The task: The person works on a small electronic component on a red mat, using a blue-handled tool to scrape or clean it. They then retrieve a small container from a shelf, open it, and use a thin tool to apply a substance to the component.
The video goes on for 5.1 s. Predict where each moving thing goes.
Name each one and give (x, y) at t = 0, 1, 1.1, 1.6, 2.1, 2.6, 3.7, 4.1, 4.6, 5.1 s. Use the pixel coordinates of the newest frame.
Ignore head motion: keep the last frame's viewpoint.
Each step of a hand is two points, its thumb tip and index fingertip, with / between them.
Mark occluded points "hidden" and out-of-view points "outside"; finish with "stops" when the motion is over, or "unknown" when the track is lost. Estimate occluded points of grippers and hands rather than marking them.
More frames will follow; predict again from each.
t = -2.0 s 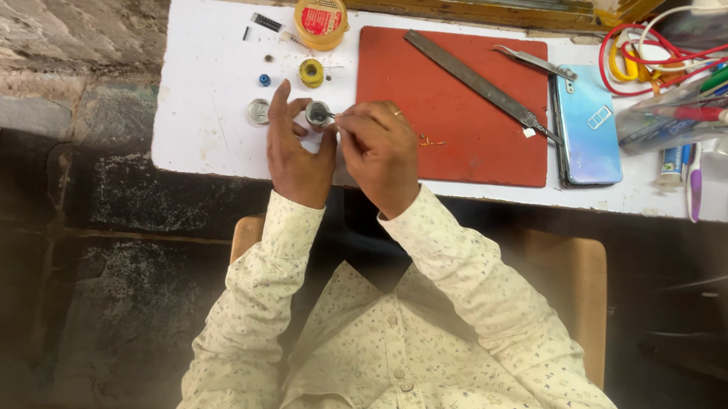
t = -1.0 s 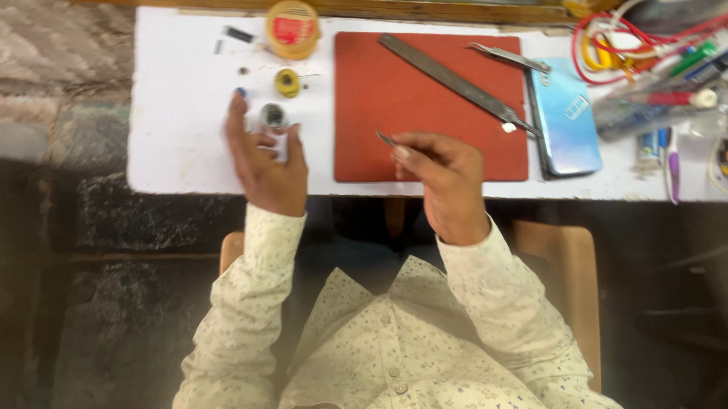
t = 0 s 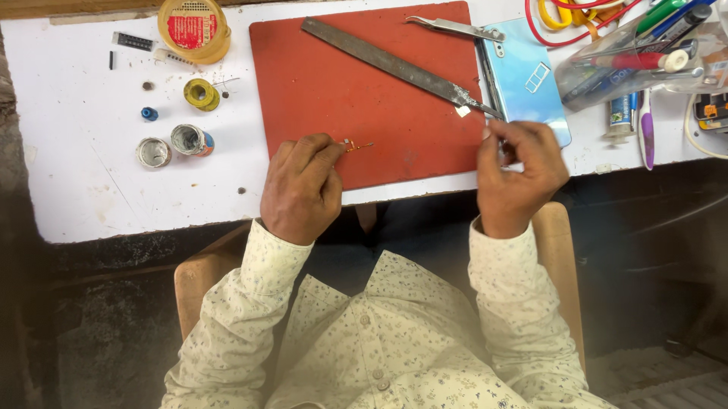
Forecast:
thin metal blade: (487, 124) (308, 81) (307, 79) (308, 79) (313, 76) (314, 73) (230, 114) (248, 104) (310, 70) (313, 75)
left hand: (326, 166)/(340, 145) (340, 172)/(344, 152) (341, 171)/(345, 152) (341, 170)/(346, 152) (340, 168)/(345, 151) (330, 171)/(335, 149) (220, 139)/(132, 112) (218, 139)/(133, 110) (207, 147)/(139, 118) (205, 149)/(141, 117)
right hand: (490, 131)/(494, 121) (324, 79)/(322, 76) (322, 76)/(320, 74) (321, 77)/(319, 75) (327, 75)/(326, 72) (324, 72)/(324, 69) (246, 116)/(242, 112) (264, 100)/(259, 95) (326, 64)/(322, 63) (328, 68)/(325, 68)

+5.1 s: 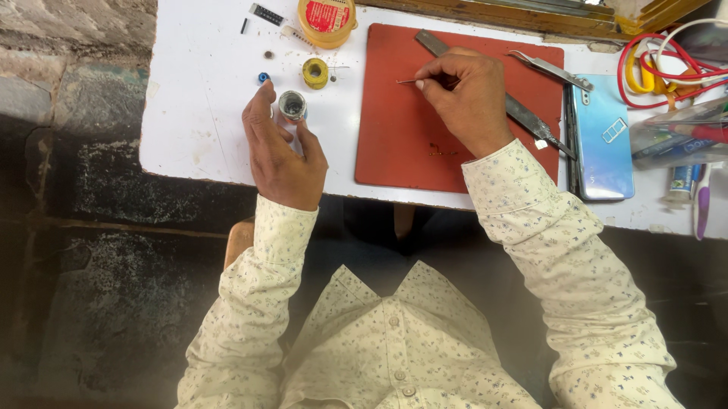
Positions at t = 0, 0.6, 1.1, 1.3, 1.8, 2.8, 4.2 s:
thin metal blade: (407, 82) (464, 99) (474, 165) (463, 162) (463, 159) (462, 160) hidden
left hand: (298, 124)/(264, 81) (291, 124)/(267, 93) (429, 173)/(440, 155) (430, 178)/(439, 154) (431, 180)/(440, 153) (430, 180)/(439, 154) (421, 170)/(434, 147)
right hand: (423, 79)/(420, 78) (483, 104)/(481, 98) (484, 174)/(487, 167) (474, 172)/(475, 167) (472, 167)/(472, 164) (471, 169)/(471, 165) (521, 90)/(534, 76)

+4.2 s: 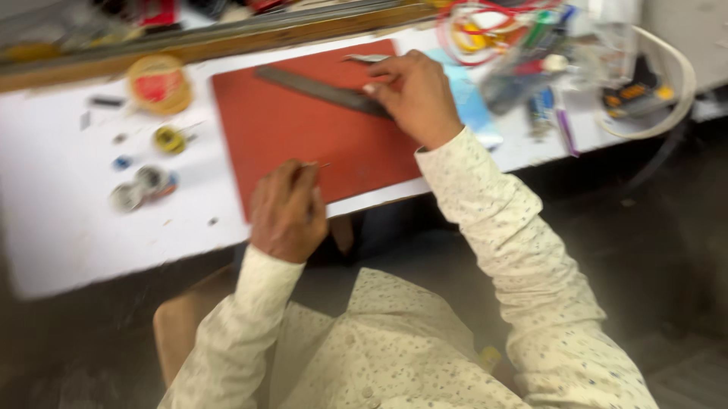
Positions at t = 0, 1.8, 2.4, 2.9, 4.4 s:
tiny copper-colored flex component: (318, 165) (323, 168) (334, 167) (333, 167) (320, 166)
dark-handled soldering iron: hidden hidden (426, 188) (427, 188) (429, 214)
left hand: (312, 190)/(312, 165) (314, 166)/(298, 167) (323, 168)/(309, 168) (325, 170)/(307, 171) (317, 168)/(294, 173)
right hand: (374, 85)/(379, 70) (675, 249)/(663, 247) (454, 195)/(436, 181) (418, 188)/(424, 176) (412, 202)/(409, 184)

